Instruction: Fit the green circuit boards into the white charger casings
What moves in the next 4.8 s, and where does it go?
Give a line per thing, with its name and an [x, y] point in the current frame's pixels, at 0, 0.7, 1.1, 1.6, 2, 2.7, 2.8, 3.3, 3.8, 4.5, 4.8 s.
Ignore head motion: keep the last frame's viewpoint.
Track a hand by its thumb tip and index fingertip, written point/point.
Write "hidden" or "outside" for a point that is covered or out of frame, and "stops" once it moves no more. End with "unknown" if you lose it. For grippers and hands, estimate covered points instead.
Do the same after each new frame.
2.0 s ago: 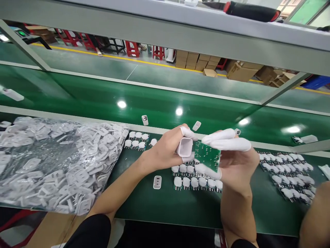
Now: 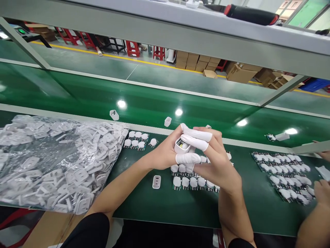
white charger casing: [183, 146] hidden hidden [152, 130] [96, 130] stops
white charger casing: [168, 122] [168, 122] [168, 122] [168, 122] [137, 120] [6, 123] hidden hidden hidden [157, 172] [158, 168]
green circuit board: [153, 143] [153, 143] [153, 143] [153, 143] [153, 143] [153, 145] [153, 144] [169, 132] [200, 172] [181, 165] [174, 167]
left hand: [199, 165]/[195, 139] [157, 108]/[160, 109] [168, 110]/[161, 112] [165, 121]/[163, 116] [144, 120]/[142, 114] [124, 102]/[114, 101] [123, 101]/[115, 100] [123, 123]/[132, 102] [184, 155]/[159, 144] [190, 158]/[171, 137] [192, 161]/[170, 140]
right hand: [188, 155]/[185, 138] [219, 153]/[232, 116] [223, 152]/[232, 116] [220, 152]/[216, 125] [175, 143]/[170, 137] [153, 147]/[155, 139] [151, 146]/[154, 139] [166, 136]/[165, 119] [187, 172]/[217, 141] [173, 170]/[196, 153] [173, 165]/[187, 157]

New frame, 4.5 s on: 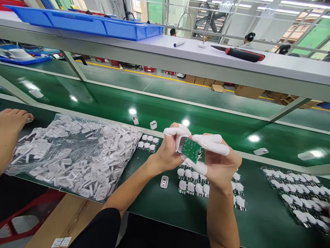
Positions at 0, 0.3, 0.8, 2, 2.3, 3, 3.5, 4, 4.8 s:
white charger casing: [181, 143] [180, 144] [182, 145] [188, 143] [175, 126] [164, 120] [159, 125] [110, 114] [110, 114]
white charger casing: [164, 182] [164, 182] [164, 182] [164, 182] [164, 182] [164, 182] [164, 182] [164, 182] [169, 167]
left hand: [197, 155]/[183, 136] [198, 157]/[183, 138] [199, 159]/[184, 139] [189, 135]/[188, 132] [170, 117]/[177, 119] [166, 115]/[160, 118] [162, 129]/[159, 125] [153, 110]/[150, 109] [169, 120]/[167, 117]
right hand: [184, 161]/[202, 144] [184, 157]/[196, 146] [182, 161]/[199, 145] [191, 146]/[189, 132] [193, 147]/[209, 119] [198, 136]/[201, 123] [189, 136]/[191, 126] [168, 158]/[164, 153] [178, 167]/[172, 161]

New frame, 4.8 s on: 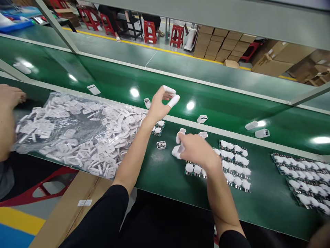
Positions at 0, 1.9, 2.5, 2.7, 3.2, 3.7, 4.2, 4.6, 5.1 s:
white charger casing: [176, 152] hidden [152, 90] [162, 99] [201, 126] [211, 121] [205, 120] [204, 120] [202, 121]
green circuit board: [158, 131] [158, 137] [163, 135] [170, 134] [246, 114] [230, 121] [221, 122] [220, 121] [218, 119]
right hand: [186, 151]/[179, 146] [164, 138]/[160, 136] [161, 136]/[163, 131] [172, 137]/[168, 128] [217, 142]/[235, 119] [208, 149]/[232, 127] [212, 146]/[225, 128] [213, 144]/[227, 125] [213, 145]/[225, 127]

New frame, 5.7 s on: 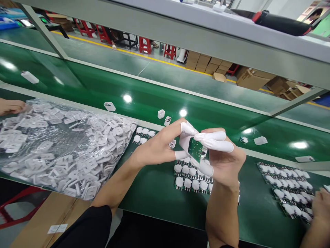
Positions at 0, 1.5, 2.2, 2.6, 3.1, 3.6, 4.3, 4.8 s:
white charger casing: [186, 143] [157, 128] hidden hidden hidden hidden hidden hidden
green circuit board: [195, 149] [95, 82] [184, 133] [200, 145] [202, 150] [201, 149] [195, 147] [194, 143]
white charger casing: [161, 114] [75, 85] [176, 137] [187, 141] [186, 142] [185, 142] [185, 141] [188, 140]
left hand: [187, 153]/[193, 142] [114, 93]/[99, 69] [183, 148]/[193, 123] [189, 152]/[200, 124] [187, 153]/[200, 125] [186, 153]/[200, 125] [187, 153]/[200, 126] [189, 154]/[194, 128]
right hand: [192, 157]/[204, 142] [161, 129]/[158, 126] [198, 139]/[197, 126] [194, 156]/[210, 137] [197, 161]/[217, 141] [196, 160]/[216, 141] [189, 156]/[202, 138] [187, 152]/[194, 133]

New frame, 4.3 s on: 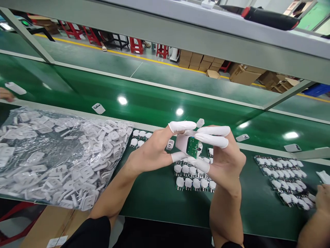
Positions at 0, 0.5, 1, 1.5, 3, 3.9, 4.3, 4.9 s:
green circuit board: [193, 147] [191, 144] [180, 127] hidden hidden hidden hidden hidden
white charger casing: [182, 143] [186, 142] [190, 138] [196, 132] [126, 104] [84, 102] stops
white charger casing: [200, 123] [200, 123] [200, 123] [200, 123] [200, 123] [200, 123] [121, 110] [143, 112]
green circuit board: [205, 129] [205, 129] [205, 129] [205, 129] [205, 129] hidden hidden [151, 103]
left hand: [185, 154]/[196, 126] [187, 155]/[190, 129] [188, 141]/[177, 123] [177, 116]/[186, 123] [139, 100]/[132, 101] [142, 113]/[139, 109] [146, 107]/[143, 103] [153, 111]/[156, 102]
right hand: [187, 157]/[198, 138] [185, 154]/[191, 134] [191, 162]/[209, 125] [189, 155]/[201, 121] [209, 125]/[196, 121] [185, 133]/[179, 125] [188, 133]/[182, 125] [196, 127]/[191, 122]

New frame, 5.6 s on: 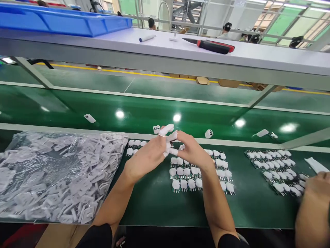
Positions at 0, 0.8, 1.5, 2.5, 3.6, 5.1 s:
white charger casing: [168, 143] [163, 126] [167, 142] [167, 143] [174, 142] [154, 128]
green circuit board: [173, 137] [183, 122] [186, 146] [176, 152] [172, 142] hidden
left hand: [165, 151]/[173, 137] [160, 120]/[156, 121] [158, 142]/[169, 135] [163, 144]/[173, 136] [168, 133]/[176, 136] [153, 123]/[156, 123]
right hand: [167, 149]/[164, 143] [188, 122]/[182, 124] [184, 154]/[190, 134] [175, 160]/[180, 143] [172, 149]/[172, 133] [184, 138]/[186, 121]

